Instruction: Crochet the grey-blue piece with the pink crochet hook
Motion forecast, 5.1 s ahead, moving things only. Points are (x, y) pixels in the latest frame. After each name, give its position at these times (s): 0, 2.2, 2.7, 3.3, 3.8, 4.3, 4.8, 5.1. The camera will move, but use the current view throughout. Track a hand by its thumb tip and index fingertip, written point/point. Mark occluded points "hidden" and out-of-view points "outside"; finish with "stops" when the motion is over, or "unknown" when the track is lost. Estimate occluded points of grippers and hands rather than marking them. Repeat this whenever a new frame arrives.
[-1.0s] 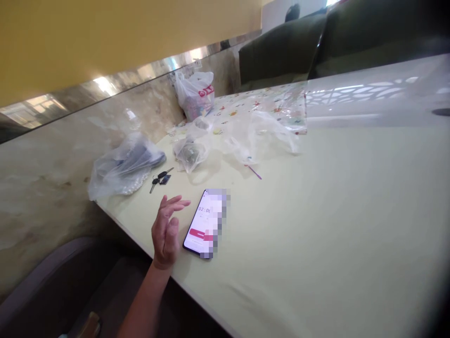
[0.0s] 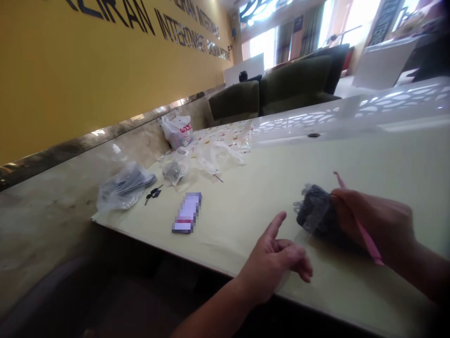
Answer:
grey-blue crochet piece: (318, 212) hidden hidden (329, 236) (355, 227) (330, 227) (317, 248) (319, 247)
pink crochet hook: (359, 221) hidden hidden (325, 177) (389, 179) (368, 201) (351, 218) (359, 217)
sheer grey ribbon yarn: hidden hidden hidden (272, 205) (284, 279) stops

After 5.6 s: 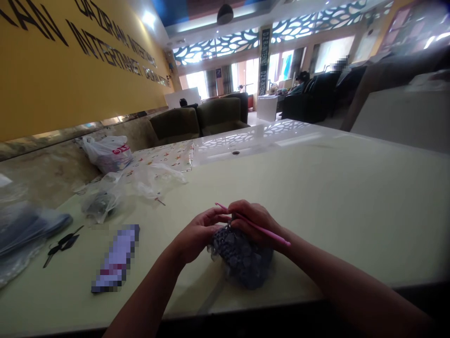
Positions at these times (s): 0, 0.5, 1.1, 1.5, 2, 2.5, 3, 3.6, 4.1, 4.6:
grey-blue crochet piece: (241, 257) (242, 262) (232, 243) (229, 265) (229, 255) (274, 239) (324, 229) (276, 267) (236, 233) (233, 224)
pink crochet hook: (253, 225) (253, 234) (254, 261) (259, 293) (260, 265) (280, 192) (281, 174) (262, 209) (248, 208) (251, 205)
sheer grey ribbon yarn: (213, 295) (213, 295) (213, 295) (213, 295) (213, 295) hidden hidden (209, 219) (192, 198) (179, 192)
left hand: (226, 228)/(231, 212) (237, 244)/(243, 234) (229, 255)/(224, 270) (229, 284)/(210, 234) (177, 253)/(184, 238) (229, 251)/(230, 230) (286, 282)/(283, 275) (198, 216)/(195, 220) (179, 196)/(178, 197) (156, 192)/(159, 191)
right hand: (231, 222)/(228, 215) (234, 235)/(227, 225) (232, 279)/(232, 258) (249, 293)/(256, 303) (250, 289)/(240, 259) (286, 181)/(261, 187) (294, 172)/(259, 178) (265, 199)/(252, 218) (235, 204)/(220, 207) (241, 198)/(223, 189)

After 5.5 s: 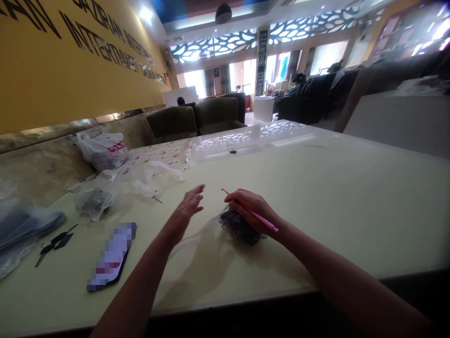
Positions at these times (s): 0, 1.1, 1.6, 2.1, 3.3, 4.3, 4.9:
grey-blue crochet piece: (240, 227) (238, 227) (229, 229) (222, 236) (232, 237) (231, 242) (227, 240)
pink crochet hook: (250, 210) (251, 211) (252, 213) (241, 215) (256, 208) (261, 222) (245, 235)
sheer grey ribbon yarn: (200, 232) (201, 271) (193, 256) (185, 256) (186, 249) (185, 247) (187, 256)
left hand: (199, 195)/(204, 187) (230, 206)/(234, 199) (222, 204)/(221, 184) (216, 208)/(217, 188) (215, 217)/(222, 197) (213, 210)/(223, 205) (220, 210)/(214, 190)
right hand: (230, 202)/(226, 204) (234, 204)/(233, 198) (233, 203)/(229, 205) (220, 208)/(211, 205) (233, 204)/(226, 211) (232, 218)/(229, 223) (224, 222)/(231, 223)

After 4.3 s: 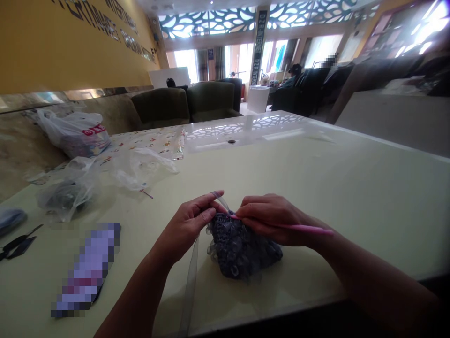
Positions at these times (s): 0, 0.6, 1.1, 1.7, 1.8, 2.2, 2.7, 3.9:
grey-blue crochet piece: (243, 249) (236, 245) (238, 248) (237, 241) (237, 241) (243, 243) (243, 254) (233, 250)
pink crochet hook: (281, 225) (259, 240) (250, 239) (269, 224) (271, 218) (263, 221) (257, 228) (268, 210)
sheer grey ribbon yarn: (192, 272) (194, 284) (198, 288) (198, 277) (196, 278) (200, 281) (198, 290) (190, 289)
left hand: (218, 209)/(229, 203) (226, 209)/(217, 184) (232, 211)/(225, 193) (220, 208)/(211, 181) (220, 208)/(212, 181) (232, 213)/(233, 200) (233, 214)/(216, 183) (223, 217)/(224, 192)
right hand: (243, 220)/(238, 225) (233, 225)/(239, 224) (235, 216)/(239, 227) (243, 216)/(247, 223) (245, 212)/(250, 222) (239, 210)/(243, 216) (234, 220)/(238, 225) (243, 211)/(249, 220)

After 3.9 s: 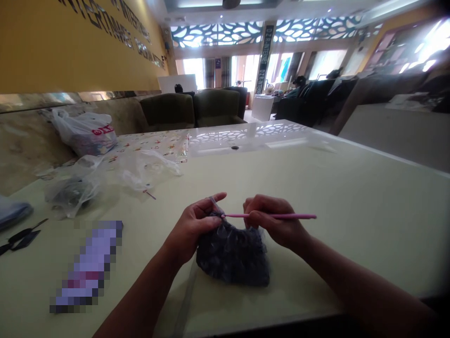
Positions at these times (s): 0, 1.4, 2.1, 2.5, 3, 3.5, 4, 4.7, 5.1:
grey-blue crochet piece: (233, 254) (263, 236) (262, 240) (255, 248) (248, 253) (252, 258) (251, 263) (247, 259) (234, 254)
pink crochet hook: (269, 216) (273, 198) (270, 203) (266, 212) (259, 221) (260, 222) (263, 228) (268, 237) (250, 245)
sheer grey ribbon yarn: (189, 291) (199, 195) (200, 197) (216, 203) (215, 212) (218, 218) (223, 217) (222, 213) (214, 208)
left hand: (224, 221)/(226, 196) (169, 188)/(168, 175) (188, 200)/(197, 197) (215, 205)/(220, 196) (209, 198)/(212, 192) (233, 217)/(241, 209) (240, 239)/(243, 221) (225, 232)/(225, 200) (223, 222)/(213, 192)
right hand: (244, 216)/(249, 225) (250, 190)/(245, 199) (246, 194)/(242, 203) (241, 203)/(237, 211) (237, 212)/(231, 216) (238, 215)/(228, 215) (240, 229)/(234, 234) (241, 233)/(245, 241) (229, 224)/(236, 232)

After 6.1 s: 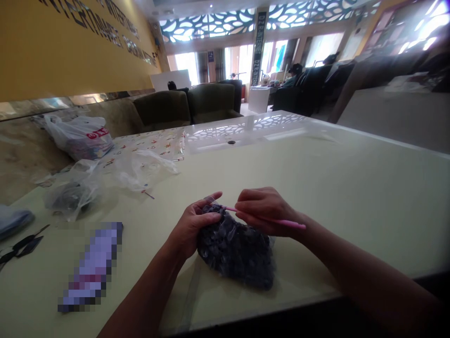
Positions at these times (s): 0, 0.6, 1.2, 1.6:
grey-blue crochet piece: (236, 249) (247, 244) (247, 247) (240, 245)
pink crochet hook: (264, 218) (258, 211) (257, 222) (244, 229)
sheer grey ribbon yarn: (194, 286) (200, 279) (202, 279) (209, 290)
left hand: (223, 215)/(222, 193) (227, 210)/(230, 198) (232, 217)/(221, 191) (232, 212)/(221, 194)

